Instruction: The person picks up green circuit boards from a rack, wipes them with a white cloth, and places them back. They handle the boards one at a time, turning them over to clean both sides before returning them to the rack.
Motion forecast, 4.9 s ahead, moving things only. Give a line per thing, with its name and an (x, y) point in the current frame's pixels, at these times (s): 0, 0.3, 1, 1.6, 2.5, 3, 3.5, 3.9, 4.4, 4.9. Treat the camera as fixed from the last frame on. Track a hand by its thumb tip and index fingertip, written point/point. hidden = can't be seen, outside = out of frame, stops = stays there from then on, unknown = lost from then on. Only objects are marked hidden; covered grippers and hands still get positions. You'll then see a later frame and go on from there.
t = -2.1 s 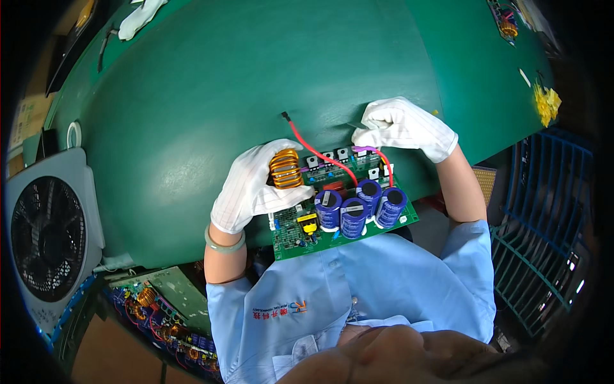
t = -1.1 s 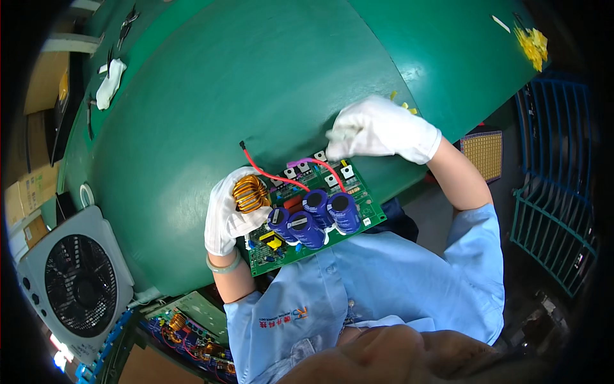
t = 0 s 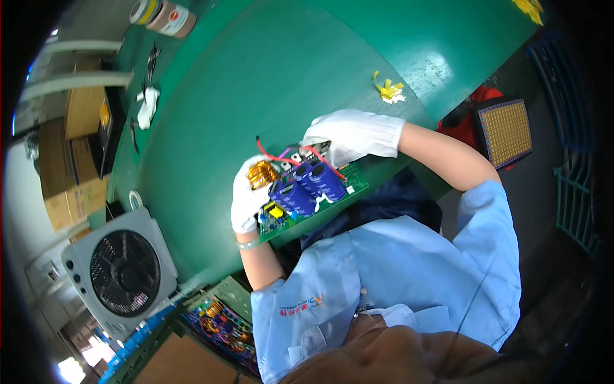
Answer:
green circuit board with copper coil and blue capacitors: (302, 190) (316, 174) (291, 150) (295, 143) (313, 160) (323, 182) (318, 191) (321, 196) (324, 190) (318, 192)
left hand: (280, 185)/(267, 159) (286, 180)/(265, 158) (235, 172)/(240, 159) (209, 191)/(199, 183) (349, 215)/(348, 204) (314, 233)/(258, 178) (323, 211)/(294, 159) (323, 209)/(302, 164) (347, 200)/(310, 143) (305, 210)/(307, 204)
right hand: (326, 163)/(319, 146) (360, 124)/(356, 107) (348, 126)/(353, 112) (343, 129)/(346, 114) (352, 194)/(349, 150) (361, 193)/(334, 143) (350, 196)/(324, 153) (355, 207)/(330, 159) stops

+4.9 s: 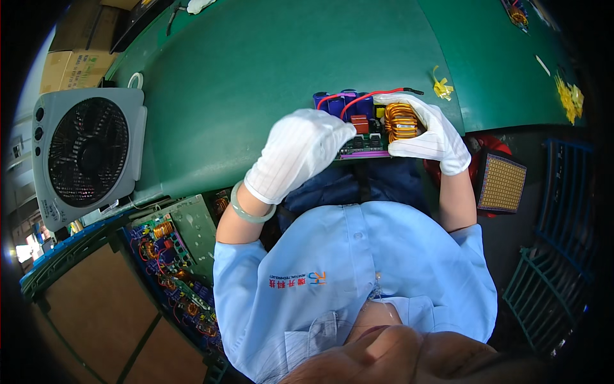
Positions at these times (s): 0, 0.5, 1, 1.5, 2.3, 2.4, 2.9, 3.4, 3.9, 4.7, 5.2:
left hand: (342, 137)/(345, 134) (354, 134)/(349, 135) (334, 170)/(326, 103) (344, 158)/(328, 92) (326, 124)/(312, 72) (337, 133)/(325, 71) (343, 108)/(345, 93) (329, 126)/(344, 90) (333, 124)/(344, 89) (346, 122)/(348, 88) (357, 118)/(355, 87)
right hand: (389, 153)/(381, 102) (390, 148)/(383, 101) (392, 150)/(385, 102) (397, 157)/(390, 106) (404, 157)/(395, 103) (405, 154)/(395, 100) (407, 154)/(396, 101) (411, 154)/(399, 101) (415, 159)/(402, 103) (414, 164)/(397, 103) (409, 160)/(395, 103)

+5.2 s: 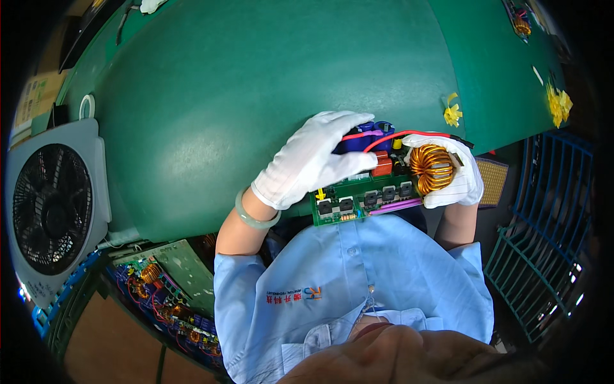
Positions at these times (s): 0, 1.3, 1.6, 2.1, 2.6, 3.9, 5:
left hand: (370, 162)/(364, 117) (315, 145)/(324, 142) (329, 146)/(326, 154) (347, 169)/(335, 167) (319, 149)/(318, 154) (296, 176)/(306, 173) (277, 170)/(289, 191)
right hand: (425, 212)/(411, 142) (433, 203)/(417, 133) (431, 206)/(416, 137) (425, 207)/(412, 134) (423, 206)/(412, 134) (422, 215)/(410, 141) (430, 194)/(412, 131)

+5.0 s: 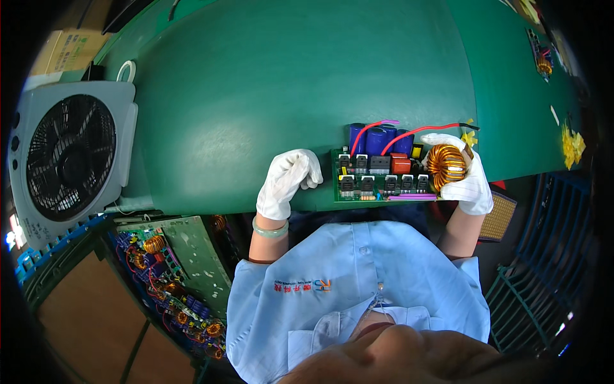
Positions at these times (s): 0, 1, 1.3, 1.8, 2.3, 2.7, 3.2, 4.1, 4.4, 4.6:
green circuit board with copper coil and blue capacitors: (392, 168) (399, 159) (393, 164) (391, 166) (390, 167) (389, 165) (371, 112) (294, 142) (287, 129) (284, 125)
left hand: (306, 156)/(313, 179) (306, 129)/(314, 156) (303, 130)/(310, 156) (296, 129)/(305, 153) (297, 130)/(305, 155) (297, 131)/(306, 154) (262, 129)/(281, 159) (231, 172)/(216, 160) (300, 158)/(283, 133) (312, 143)/(289, 126)
right hand: (441, 196)/(430, 140) (437, 200)/(434, 136) (435, 193)/(430, 137) (430, 193)/(428, 139) (428, 195)/(426, 140) (428, 195)/(426, 141) (375, 157)/(403, 114) (403, 130)/(406, 121) stops

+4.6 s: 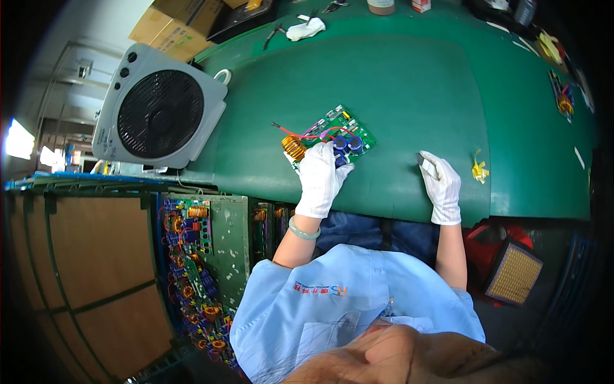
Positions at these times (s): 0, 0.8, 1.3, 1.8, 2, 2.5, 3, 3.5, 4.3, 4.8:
green circuit board with copper coil and blue capacitors: (329, 142) (318, 171) (311, 176) (314, 159) (334, 161) (364, 172) (369, 168) (344, 153) stops
small flat metal blade: (421, 159) (419, 160) (421, 157) (423, 156) (425, 155) (434, 154) (430, 154) (436, 156) stops
left hand: (349, 164)/(333, 145) (313, 196)/(308, 180) (316, 201)/(310, 186) (313, 187)/(306, 171) (314, 190)/(320, 172) (311, 139)/(316, 117) (367, 166)/(345, 138) (333, 140)/(334, 127) stops
right hand: (423, 164)/(424, 155) (421, 166)/(424, 156) (423, 164)/(426, 154) (423, 163)/(428, 152) (425, 163)/(430, 152) (429, 164)/(437, 155) (428, 162)/(433, 152) (436, 165)/(439, 155) (443, 166)/(445, 158) (441, 164)/(443, 157)

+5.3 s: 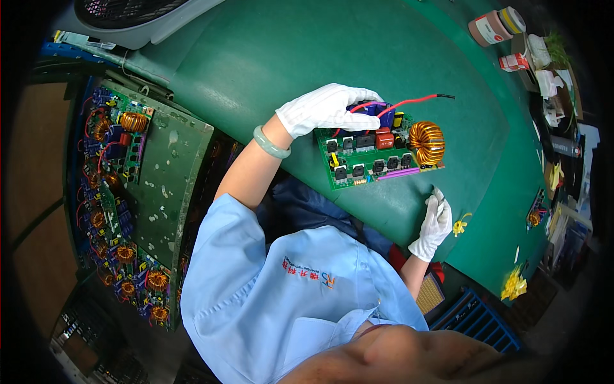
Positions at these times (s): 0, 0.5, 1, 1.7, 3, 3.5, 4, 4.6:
green circuit board with copper coil and blue capacitors: (379, 147) (379, 148) (376, 149) (365, 166) (182, 258) (147, 247) (149, 255) (144, 268)
small flat metal blade: (435, 190) (436, 190) (439, 193) (439, 187) (438, 176) (439, 173) (441, 173) hidden
left hand: (378, 128)/(378, 107) (380, 129)/(379, 109) (382, 129)/(380, 108) (379, 157)/(387, 123) (160, 204)/(157, 168) (171, 200)/(151, 204) (181, 200)/(151, 205) (315, 218)/(313, 191)
right hand: (433, 198)/(438, 192) (434, 198)/(438, 192) (436, 197)/(438, 190) (435, 193)/(440, 186) (434, 183)/(436, 175) (436, 180)/(437, 172) (438, 179)/(438, 170) (430, 188)/(434, 178)

